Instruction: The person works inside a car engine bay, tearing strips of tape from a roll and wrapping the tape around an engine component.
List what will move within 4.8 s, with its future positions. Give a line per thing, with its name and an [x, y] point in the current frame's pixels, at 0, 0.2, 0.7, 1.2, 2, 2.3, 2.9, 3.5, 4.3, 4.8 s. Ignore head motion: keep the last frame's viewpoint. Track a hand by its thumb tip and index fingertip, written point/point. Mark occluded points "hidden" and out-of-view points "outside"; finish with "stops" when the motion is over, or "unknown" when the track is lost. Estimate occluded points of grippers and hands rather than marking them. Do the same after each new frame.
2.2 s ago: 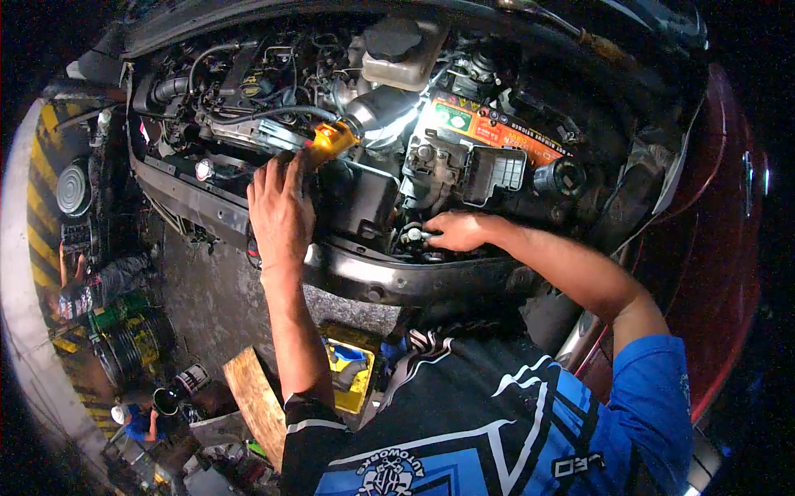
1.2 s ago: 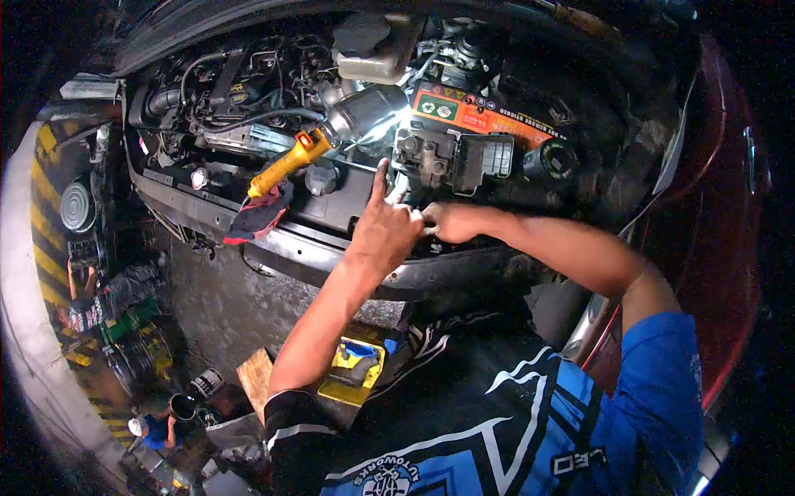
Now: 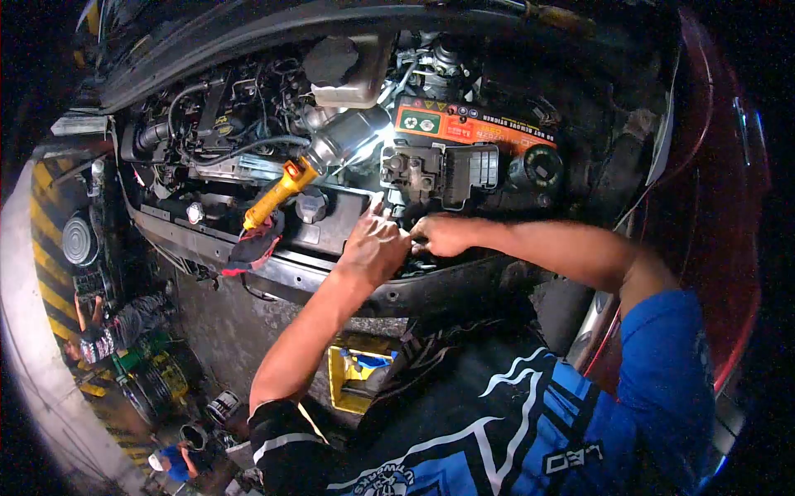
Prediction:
hose with silver metal fitting: [410, 236] [412, 236] [415, 236] [422, 231] [399, 224] [393, 224] [397, 222] [399, 233] [397, 226] [398, 235]
left hand: [401, 245]/[396, 246] [405, 248]/[409, 242] [397, 251]/[399, 245] [405, 237]/[404, 230] [335, 260]/[331, 250] stops
right hand: [414, 253]/[412, 245] [417, 255]/[416, 248] [426, 251]/[416, 248] [422, 245]/[425, 230] [406, 228]/[433, 227] [403, 238]/[425, 237] [409, 232]/[418, 231] [417, 244]/[433, 244] [414, 239]/[427, 237] [423, 243]/[433, 235]

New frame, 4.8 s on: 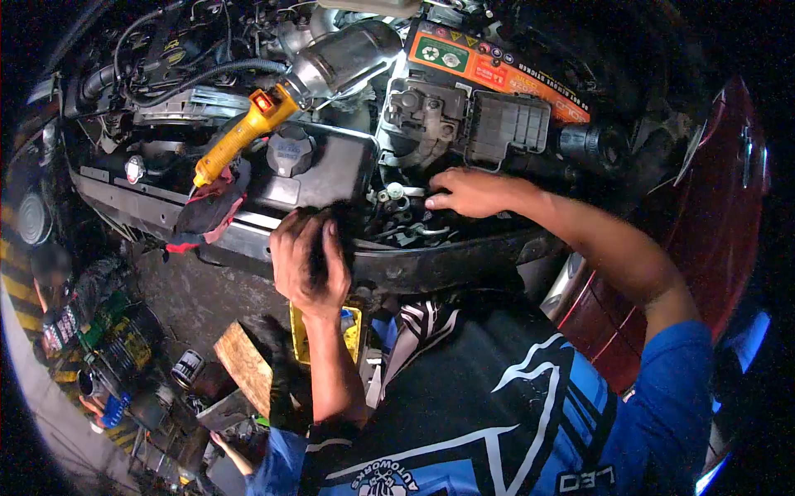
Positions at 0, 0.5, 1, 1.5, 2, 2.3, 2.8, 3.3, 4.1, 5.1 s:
red and grey rag: [209, 210] [209, 210] [223, 200] [346, 244] [460, 232] [416, 217] [411, 205] [440, 181] hidden [423, 207]
hose with silver metal fitting: [400, 191] [400, 191] [400, 191] [400, 191] [400, 191] [400, 191] [400, 191] [414, 180] [400, 184] [415, 146]
left hand: [326, 225]/[320, 216] [210, 217]/[171, 201] [210, 246]/[195, 217] [316, 327]/[283, 302] [471, 349]/[476, 307] [435, 342]/[435, 299] [430, 337]/[431, 292] [429, 331]/[430, 282] [420, 219]/[426, 210] [396, 172]/[400, 171]
right hand: [427, 203]/[434, 191] [458, 242]/[453, 215] [463, 252]/[450, 235] [464, 274]/[457, 211] [476, 251]/[457, 203] [430, 234]/[409, 223] [421, 220]/[410, 214] [443, 217]/[446, 212] [460, 213]/[449, 201] [433, 222]/[415, 203]

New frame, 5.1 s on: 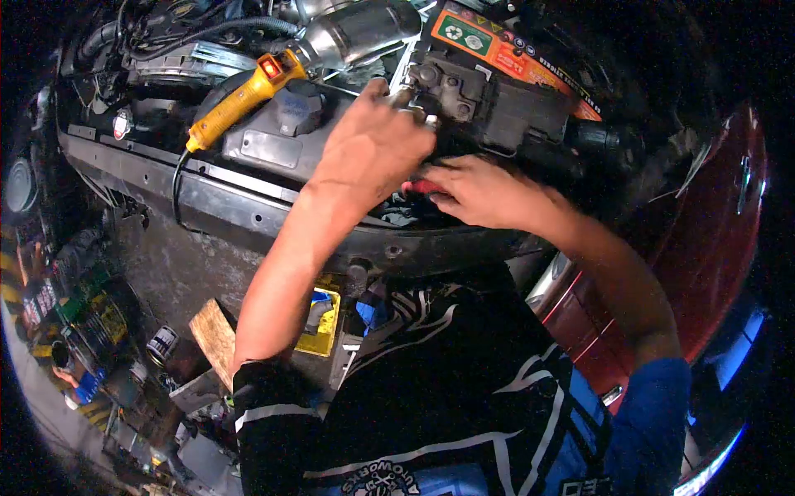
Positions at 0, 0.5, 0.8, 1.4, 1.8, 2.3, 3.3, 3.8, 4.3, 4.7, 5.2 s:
red and grey rag: [427, 187] [452, 171] [441, 189] [436, 185] [433, 182] hidden hidden hidden [462, 148] [439, 173] hidden
right hand: [437, 204]/[420, 182] [436, 207]/[416, 204] [450, 198]/[436, 190] [409, 198]/[403, 197] [444, 192]/[428, 170] [428, 197]/[401, 193] [433, 196]/[416, 188] [458, 204]/[456, 196] [433, 202]/[424, 195] [454, 198]/[440, 187] [459, 190]/[452, 179]

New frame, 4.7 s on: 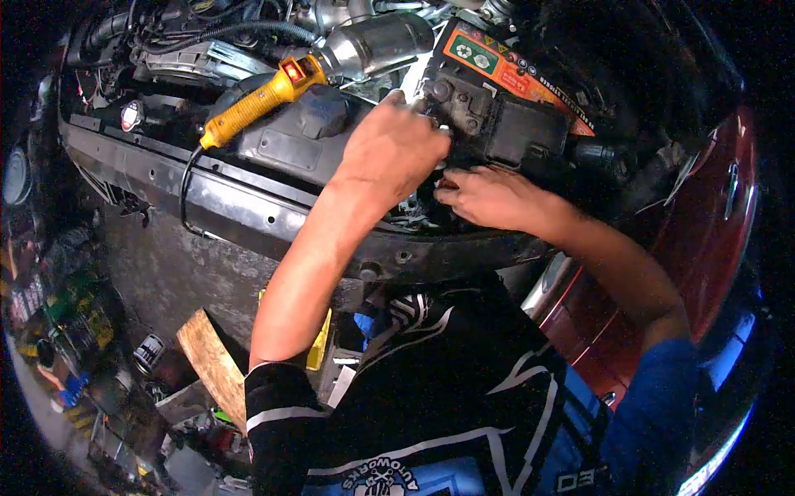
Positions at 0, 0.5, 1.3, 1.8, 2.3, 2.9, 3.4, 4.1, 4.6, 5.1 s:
red and grey rag: [445, 184] hidden hidden [555, 246] [479, 274] [229, 177] [236, 179] [232, 182] [229, 194] [229, 194]
hose with silver metal fitting: [443, 129] [435, 128] [429, 130] [424, 145] [419, 182] stops
left hand: [422, 149]/[421, 153] [420, 144]/[422, 141] [422, 145]/[421, 142] [426, 170]/[433, 151] [517, 325]/[508, 285] [297, 228]/[251, 192] [289, 226]/[234, 203] [285, 257]/[229, 249] [380, 341]/[378, 341] [398, 359]/[402, 359]
right hand: [459, 208]/[446, 197] [462, 201]/[455, 191] [442, 211]/[443, 206] [584, 275]/[595, 252] [507, 350]/[513, 318] [529, 313]/[528, 295] [510, 238]/[518, 212] [519, 261]/[527, 237] [646, 328]/[660, 310] unknown

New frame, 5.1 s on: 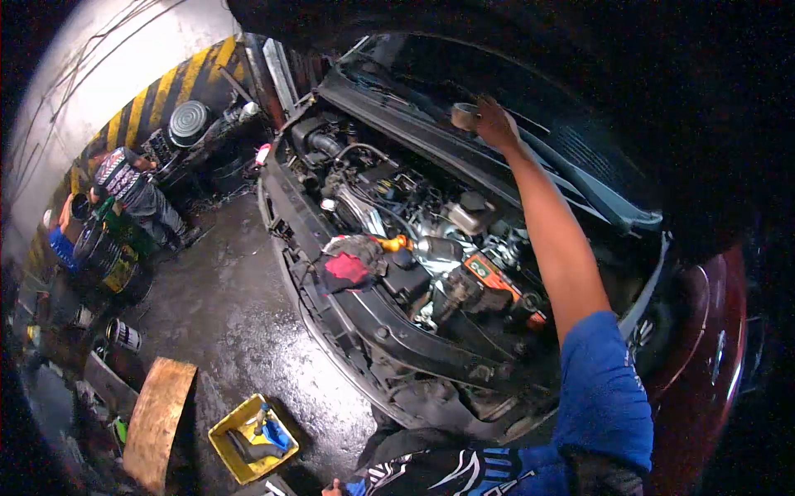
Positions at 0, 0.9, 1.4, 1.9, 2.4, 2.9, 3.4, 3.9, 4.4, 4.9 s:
roll of masking tape: [466, 117] [441, 393] [444, 419] [403, 440] [417, 440] [433, 440] [444, 443] [530, 389] [543, 316] [543, 319]
strip of masking tape: hidden hidden hidden hidden [387, 435] [393, 432] [397, 440] [352, 452] [394, 420] [418, 367]
left hand: [338, 480]/[341, 484] [421, 400]/[417, 381] [427, 433]/[427, 424] [396, 436]/[393, 429] [376, 432]/[370, 431] [370, 428]/[362, 426] [358, 433]/[353, 433] [317, 463]/[307, 463] [355, 423]/[359, 414] [405, 371]/[412, 357]
right hand: [468, 120]/[475, 107] [446, 406]/[449, 393] [446, 431]/[450, 418] [420, 454]/[423, 433] [408, 447]/[414, 424] [422, 449]/[427, 426] [434, 447]/[440, 434] [557, 384]/[549, 376] [534, 329]/[541, 321] [422, 376]/[427, 365]

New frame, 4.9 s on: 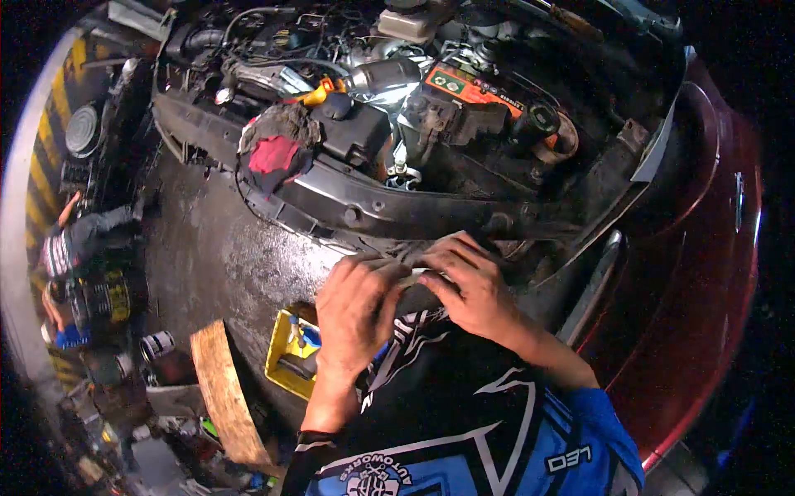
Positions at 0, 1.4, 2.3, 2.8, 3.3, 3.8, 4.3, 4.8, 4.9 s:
strip of masking tape: [412, 272] [436, 162] [433, 180] [432, 176] [436, 181] stops
hose with silver metal fitting: [401, 169] hidden hidden hidden [441, 166] [442, 167] [444, 171] stops
left hand: [396, 285]/[398, 265] [423, 170]/[432, 156] [425, 171]/[420, 164] [434, 160]/[430, 155] [430, 167]/[426, 155] [426, 166]/[423, 155] [423, 170]/[425, 161] [425, 181]/[432, 164] [432, 175]/[439, 155]
right hand: [423, 281]/[424, 262] [444, 155]/[448, 139] [439, 187]/[437, 169] [439, 188]/[437, 159] [450, 195]/[452, 182] [446, 197]/[456, 191] [436, 187]/[451, 192] [436, 195]/[448, 199] [436, 199]/[446, 200]

